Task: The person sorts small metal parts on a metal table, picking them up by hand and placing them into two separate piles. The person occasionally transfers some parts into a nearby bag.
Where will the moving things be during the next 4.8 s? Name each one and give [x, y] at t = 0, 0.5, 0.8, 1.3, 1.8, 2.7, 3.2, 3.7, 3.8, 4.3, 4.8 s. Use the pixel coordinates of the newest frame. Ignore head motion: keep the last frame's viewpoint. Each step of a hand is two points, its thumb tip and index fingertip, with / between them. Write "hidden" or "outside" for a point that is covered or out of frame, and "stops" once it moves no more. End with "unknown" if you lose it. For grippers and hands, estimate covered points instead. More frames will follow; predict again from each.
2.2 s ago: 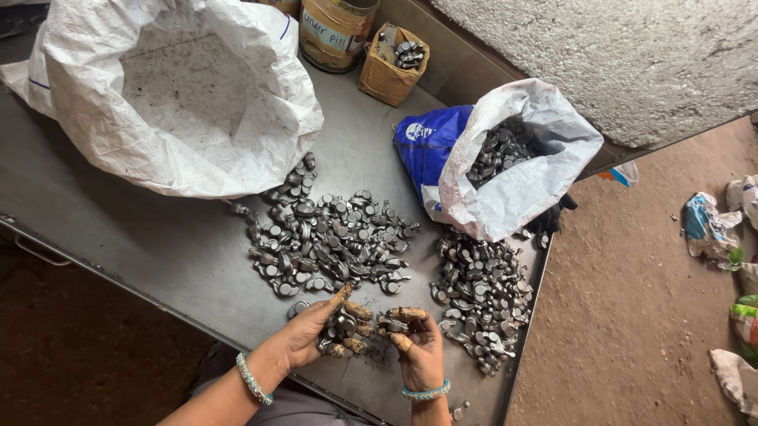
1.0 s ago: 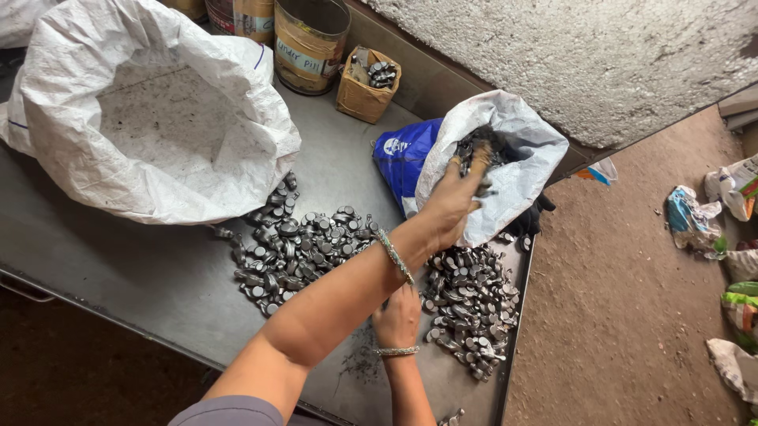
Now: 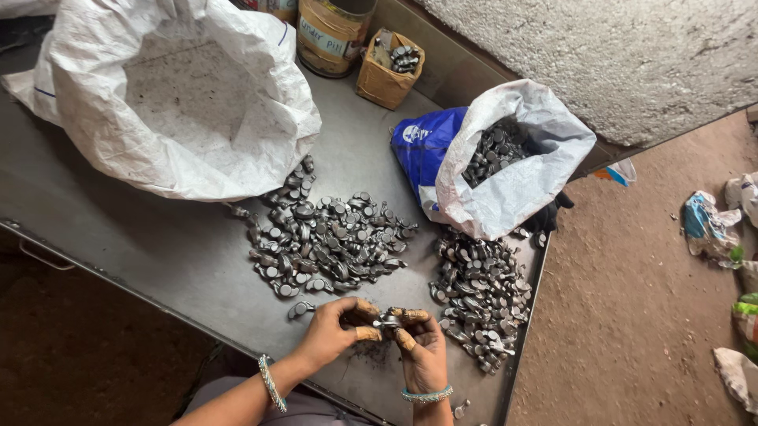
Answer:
small metal part: [387, 323] [387, 332] [386, 331] [391, 336] [393, 336] [404, 333] [414, 332] hidden hidden hidden hidden
left hand: [375, 334]/[374, 313] [374, 337]/[374, 322] [371, 337]/[373, 322] [376, 334]/[375, 327] [378, 330]/[373, 336] [358, 308]/[358, 311] [364, 310]/[367, 315] [329, 318]/[327, 293] [311, 322]/[309, 285] [328, 315]/[325, 287] [341, 305]/[335, 283]
right hand: [401, 332]/[410, 315] [398, 345]/[412, 326] [397, 345]/[413, 326] [407, 339]/[403, 326] [411, 340]/[402, 331] [414, 333]/[412, 319] [420, 336]/[410, 319] [417, 246]/[404, 217] [416, 249]/[400, 221] [406, 336]/[397, 310] [380, 368]/[371, 349]

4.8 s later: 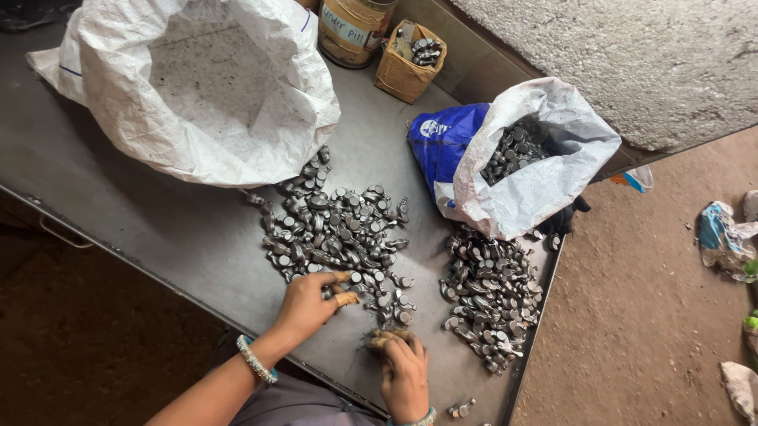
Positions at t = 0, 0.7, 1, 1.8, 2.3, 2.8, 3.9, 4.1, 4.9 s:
small metal part: hidden [401, 344] [400, 345] [456, 315] hidden hidden hidden hidden hidden
left hand: [349, 297]/[344, 275] [385, 347]/[377, 332] [383, 349]/[377, 336] [379, 334]/[372, 339] [371, 326]/[379, 338] [374, 338]/[380, 359] [378, 330]/[388, 352] [379, 339]/[389, 349] [377, 328]/[389, 349]
right hand: [385, 362]/[377, 342] [414, 353]/[423, 329] [414, 356]/[421, 331] [460, 319]/[467, 312] [401, 323]/[418, 309] [433, 339]/[427, 332] [421, 335]/[421, 322] [415, 344]/[409, 334] [408, 337]/[403, 334]

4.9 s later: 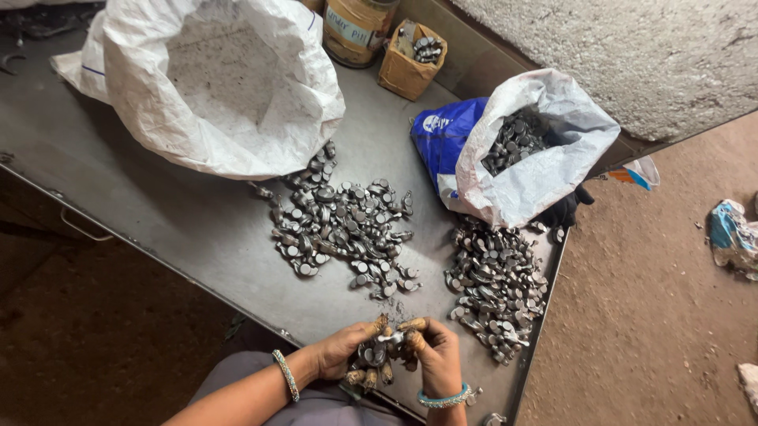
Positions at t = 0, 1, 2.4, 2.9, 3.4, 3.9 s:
small metal part: hidden hidden hidden [438, 337] [412, 339] hidden
left hand: [383, 320]/[396, 341] [375, 324]/[383, 355] [378, 326]/[392, 355] [380, 329]/[396, 353] [377, 323]/[401, 335] [375, 324]/[390, 342]
right hand: [415, 330]/[409, 328] [410, 329]/[416, 318] [419, 308]/[414, 293] [447, 347]/[457, 319] [420, 339]/[421, 316] [408, 291]/[419, 278]

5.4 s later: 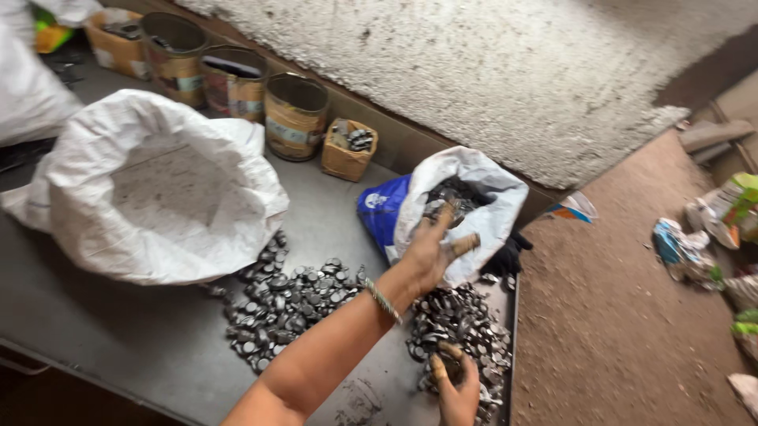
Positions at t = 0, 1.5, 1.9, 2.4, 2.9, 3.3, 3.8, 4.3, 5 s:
small metal part: hidden [388, 400] [381, 407] [381, 414] hidden hidden hidden hidden hidden
small metal part: hidden hidden hidden hidden hidden hidden hidden [380, 394] [376, 412]
left hand: [447, 217]/[454, 216] [358, 425]/[356, 373] [365, 410]/[366, 399] [361, 410]/[365, 410] [346, 398]/[338, 380] [338, 400]/[333, 376] [341, 406]/[335, 379] [362, 415]/[356, 388] [356, 407]/[357, 403]
right hand: [434, 354]/[444, 341] [403, 407]/[401, 392] [399, 410]/[395, 397] [395, 411]/[389, 398] [437, 373]/[456, 357] [368, 377]/[374, 366] [424, 373]/[424, 353] [398, 399]/[400, 386] [391, 409]/[385, 399]

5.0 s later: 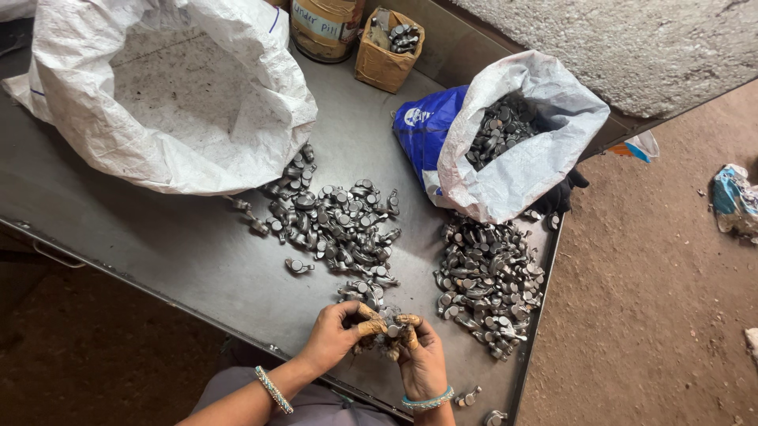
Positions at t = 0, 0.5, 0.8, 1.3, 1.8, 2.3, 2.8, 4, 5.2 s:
small metal part: [394, 330] [485, 308] hidden hidden hidden hidden hidden hidden hidden
left hand: [376, 325]/[377, 321] [356, 316]/[353, 287] [351, 313]/[346, 284] [368, 325]/[365, 301] [371, 328]/[371, 315] [356, 301]/[365, 312] [357, 334]/[351, 297] [354, 315]/[350, 298] [359, 317]/[355, 290]
right hand: [409, 330]/[403, 320] [462, 296]/[471, 294] [383, 305]/[399, 293] [385, 325]/[394, 298] [395, 333]/[397, 311] [395, 327]/[395, 308] [400, 322]/[406, 305] [385, 332]/[397, 295] [469, 296]/[466, 282]

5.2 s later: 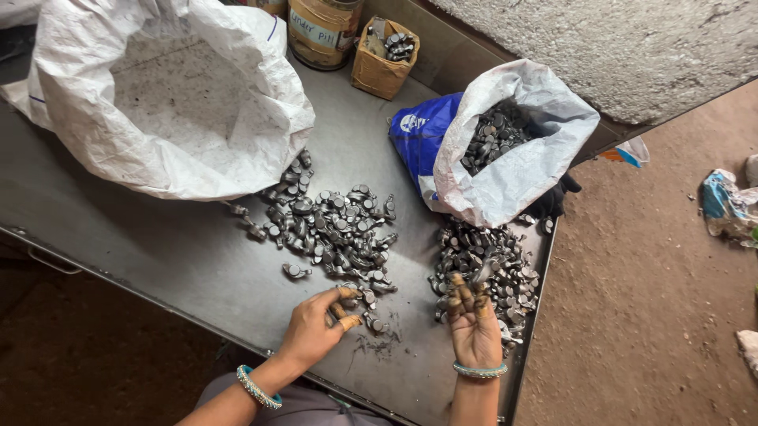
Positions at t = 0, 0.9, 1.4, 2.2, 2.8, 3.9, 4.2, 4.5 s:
small metal part: hidden hidden hidden [384, 312] [383, 315] [462, 312] hidden hidden
small metal part: hidden hidden hidden hidden hidden [370, 319] [371, 318] [392, 318]
left hand: [356, 322]/[352, 294] [358, 326]/[352, 307] [356, 312]/[346, 298] [377, 328]/[371, 306] [371, 324]/[368, 310] [355, 305]/[347, 299] [348, 310]/[347, 284] [356, 323]/[358, 301]
right hand: [465, 300]/[462, 286] [430, 333]/[423, 316] [410, 303]/[417, 280] [402, 314]/[399, 303] [404, 315]/[398, 307] [471, 292]/[468, 292] [375, 330]/[385, 303] [389, 328]/[411, 310]

